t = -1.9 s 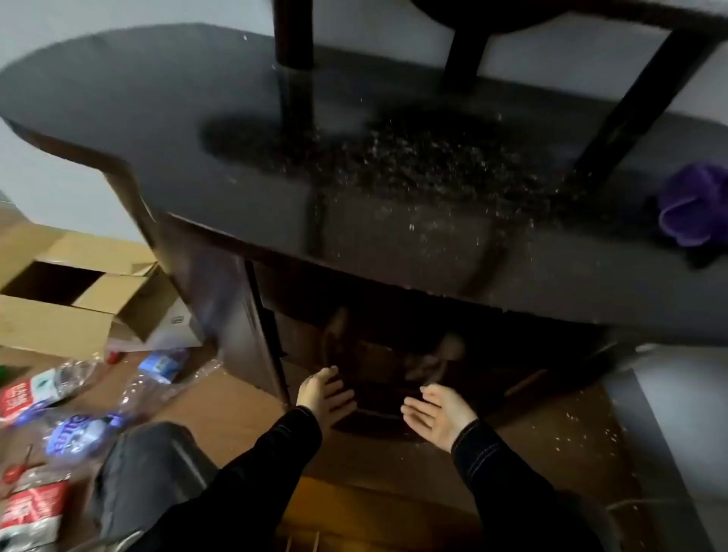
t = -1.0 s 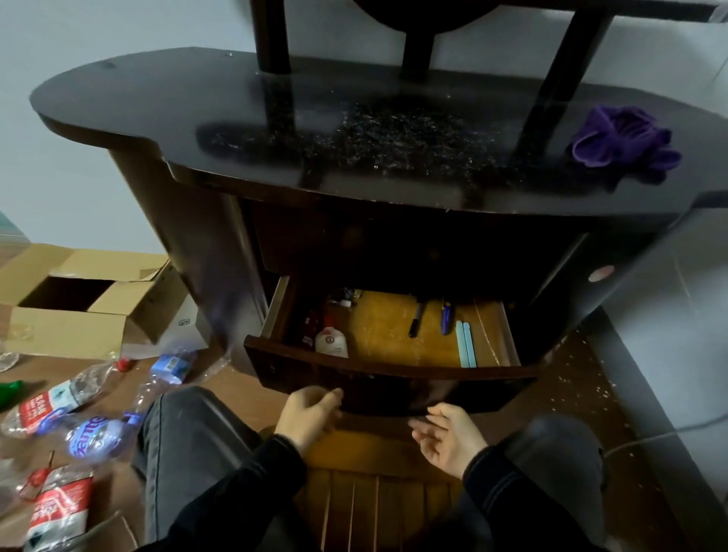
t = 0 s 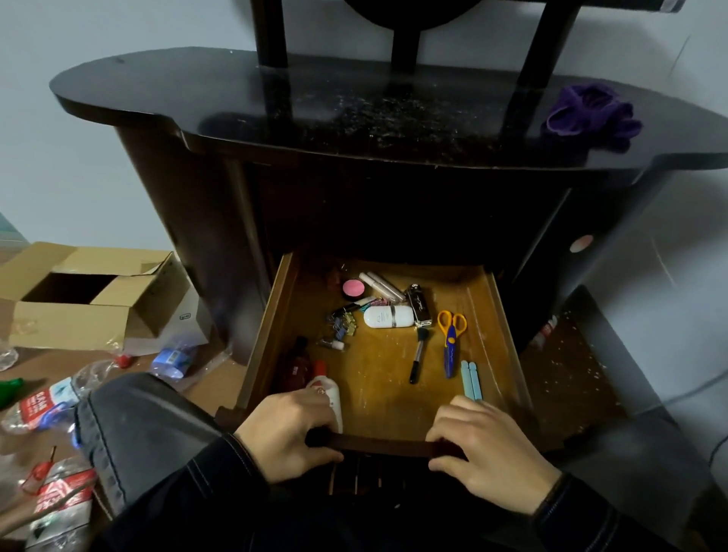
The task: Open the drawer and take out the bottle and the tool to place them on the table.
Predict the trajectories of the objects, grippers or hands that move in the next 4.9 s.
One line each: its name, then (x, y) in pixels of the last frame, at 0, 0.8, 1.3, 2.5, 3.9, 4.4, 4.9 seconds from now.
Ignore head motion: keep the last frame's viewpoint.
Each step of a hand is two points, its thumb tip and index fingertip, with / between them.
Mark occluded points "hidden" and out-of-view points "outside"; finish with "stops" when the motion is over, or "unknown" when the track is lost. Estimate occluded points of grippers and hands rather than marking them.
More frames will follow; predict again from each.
tall red bottle: (298, 366) (314, 287) (328, 222) (370, 50) stops
white lotion bottle with red cap: (324, 397) (327, 409) (422, 182) (413, 106) stops
small white oval bottle: (388, 316) (388, 316) (388, 316) (388, 316) (393, 314) (379, 311) (348, 211)
orange and blue scissors: (450, 339) (450, 339) (450, 339) (448, 330) (425, 296) (431, 301) (503, 206)
black makeup brush: (417, 354) (417, 354) (417, 354) (417, 354) (416, 336) (421, 337) (508, 286)
black and silver nail clipper: (419, 304) (419, 304) (419, 304) (419, 304) hidden (412, 307) (451, 220)
left hand: (345, 454)/(337, 434) (321, 384)/(304, 341) (342, 241)/(321, 159) (361, 313)/(369, 302) (382, 320)/(379, 294) (378, 316)/(372, 319) (371, 211)/(370, 223)
right hand: (423, 457)/(421, 441) (324, 381)/(336, 376) (413, 164)/(410, 150) (437, 328)/(450, 309) (412, 307)/(426, 303) (420, 318)/(432, 315) (472, 232)/(481, 243)

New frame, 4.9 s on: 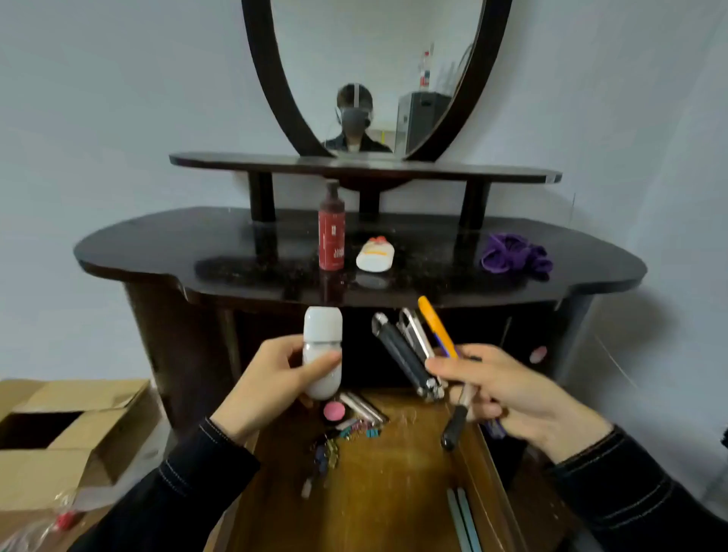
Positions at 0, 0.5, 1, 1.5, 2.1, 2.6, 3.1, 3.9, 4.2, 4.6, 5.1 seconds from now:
small white oval bottle: (322, 351) (301, 248) hidden hidden (323, 246) stops
orange and blue scissors: (446, 344) (432, 243) (411, 246) (402, 231) (413, 246) stops
black makeup brush: (458, 415) (406, 265) (378, 279) (380, 271) (383, 261) stops
black and silver nail clipper: (407, 355) (405, 250) (394, 239) stops
pair of light blue sticks: (463, 520) (463, 520) (463, 520) (463, 520) (463, 520) (464, 550) (391, 472) (301, 437) (316, 409) (321, 314) (289, 241)
beige cosmetic tube with black cap: hidden hidden hidden hidden (334, 425) (334, 425) (334, 425) (353, 413) (361, 408) (407, 285) (369, 266)
left hand: (341, 351)/(341, 359) (312, 247)/(297, 245) (345, 266)/(314, 232) (353, 248)/(326, 223) (381, 449)/(390, 452) (380, 485)/(387, 493) (402, 487)/(398, 470) (304, 431)/(306, 430) (318, 417)/(323, 424) (317, 340)/(329, 337) (299, 251)/(296, 249)
right hand: (422, 369)/(433, 375) (409, 250)/(425, 253) (382, 266)/(407, 235) (378, 246)/(407, 218) (428, 455)/(427, 443) (447, 511)/(445, 494) (388, 442)/(395, 433) (342, 426)/(334, 419) (357, 413)/(359, 404) (390, 284)/(391, 272) (368, 269)/(372, 266)

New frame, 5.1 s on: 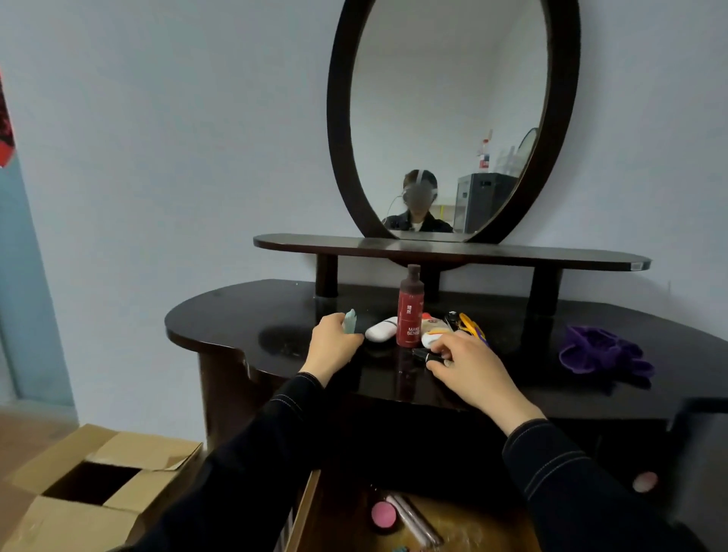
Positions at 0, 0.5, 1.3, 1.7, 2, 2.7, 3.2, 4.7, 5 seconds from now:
pair of light blue sticks: (349, 323) (353, 339) stops
beige cosmetic tube with black cap: (430, 356) (451, 364) stops
bunch of colorful binder clips: outside outside outside outside outside outside outside (313, 534) (319, 514)
left hand: (359, 337)/(356, 336) (331, 387)/(340, 378) outside (361, 540)/outside outside outside (372, 549)/outside (320, 485)/(326, 515) (336, 469)/(329, 493)
right hand: (428, 360)/(432, 356) (470, 390)/(462, 379) outside outside (404, 528)/(401, 526) outside (393, 534)/(389, 530) outside/(362, 551) outside/(366, 529)

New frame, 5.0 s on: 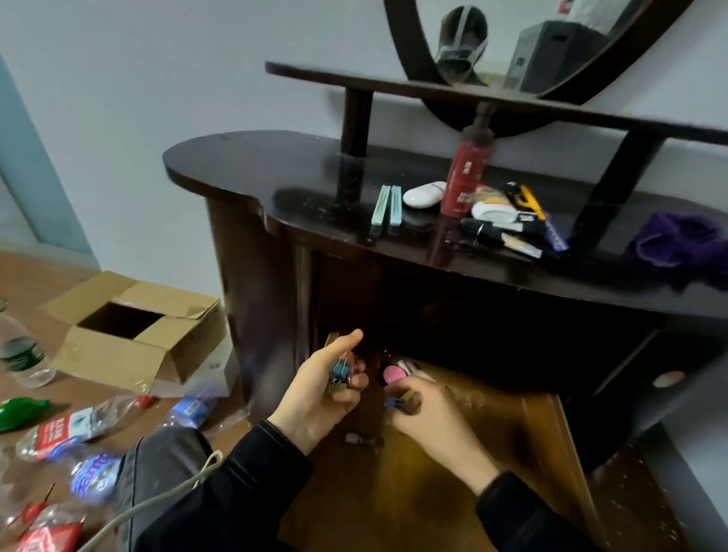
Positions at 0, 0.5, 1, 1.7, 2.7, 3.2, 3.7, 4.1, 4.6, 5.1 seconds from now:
bunch of colorful binder clips: (344, 372) (358, 192) (361, 177) (385, 191) (384, 217) stops
small clear bottle with white cap: (361, 439) (361, 439) (361, 439) (361, 439) (361, 439) (366, 427) (370, 417) (373, 420) (411, 395) (512, 198)
pair of slim pale cosmetic tubes: (409, 368) (409, 368) (409, 368) (409, 368) (409, 368) (409, 368) (409, 368) (412, 372) (496, 406) (610, 207)
left hand: (364, 333)/(354, 354) (383, 196)/(361, 205) (377, 175)/(364, 189) (396, 198)/(383, 196) (329, 257)/(343, 258) (349, 410)/(362, 393) (366, 405)/(370, 400) (365, 401)/(374, 395) (421, 407)/(419, 371) (529, 210)/(529, 184)
right hand: (390, 411)/(385, 388) (417, 232)/(414, 215) (388, 199)/(398, 194) (399, 220)/(405, 205) (426, 349)/(415, 345) (375, 438)/(376, 422) (430, 377)/(427, 379) (421, 386)/(424, 376) (471, 424)/(461, 422) (587, 226)/(594, 217)

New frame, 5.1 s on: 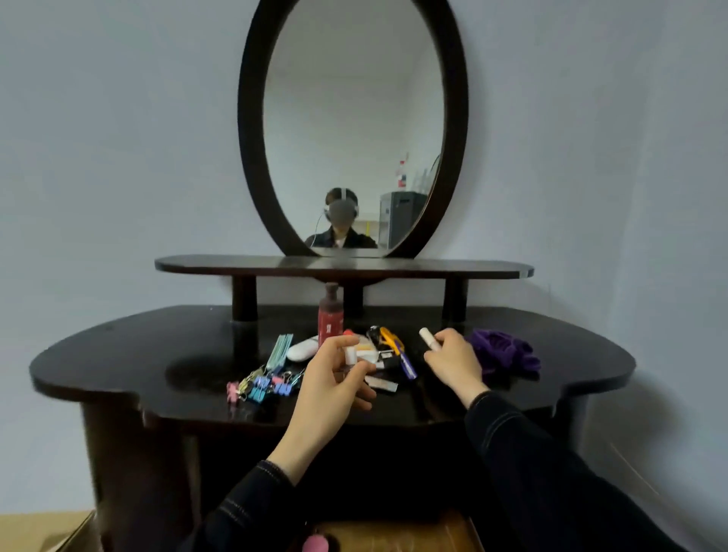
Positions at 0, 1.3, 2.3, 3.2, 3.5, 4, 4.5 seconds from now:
small clear bottle with white cap: (350, 357) (395, 347) (440, 350) stops
pair of slim pale cosmetic tubes: (431, 340) hidden (420, 359) stops
round black jar with pink lid: (316, 544) (316, 544) (316, 544) outside outside (385, 470) (398, 381)
large pink binder clip: hidden hidden hidden hidden (298, 529) outside (360, 338)
left hand: (366, 363)/(362, 343) (380, 372)/(371, 327) outside (305, 549)/(306, 522) outside/(302, 549) outside (351, 334)/(366, 335)
right hand: (428, 353)/(433, 344) (399, 341)/(396, 341) outside outside outside (365, 506)/(366, 461) (373, 393)/(391, 375)

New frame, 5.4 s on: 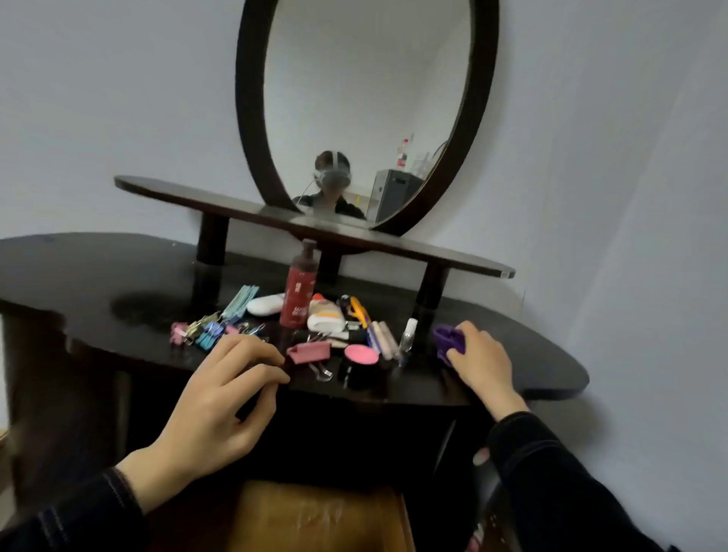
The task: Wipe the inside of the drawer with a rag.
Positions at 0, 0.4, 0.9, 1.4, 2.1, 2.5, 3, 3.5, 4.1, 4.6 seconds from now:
purple rag: (453, 343) outside outside (205, 498) (267, 504) (315, 514) (334, 507) (252, 505) outside (348, 550)
left hand: (276, 375)/(286, 378) (142, 528)/(154, 520) (150, 507)/(157, 476) (151, 509)/(158, 472) (141, 520)/(151, 482) outside/(214, 546) outside/(224, 530) outside outside outside
right hand: (452, 347)/(457, 332) outside outside (208, 491)/(203, 486) (274, 513)/(266, 480) (321, 522)/(307, 494) (332, 509)/(327, 486) (254, 523)/(241, 489) outside outside/(340, 522)

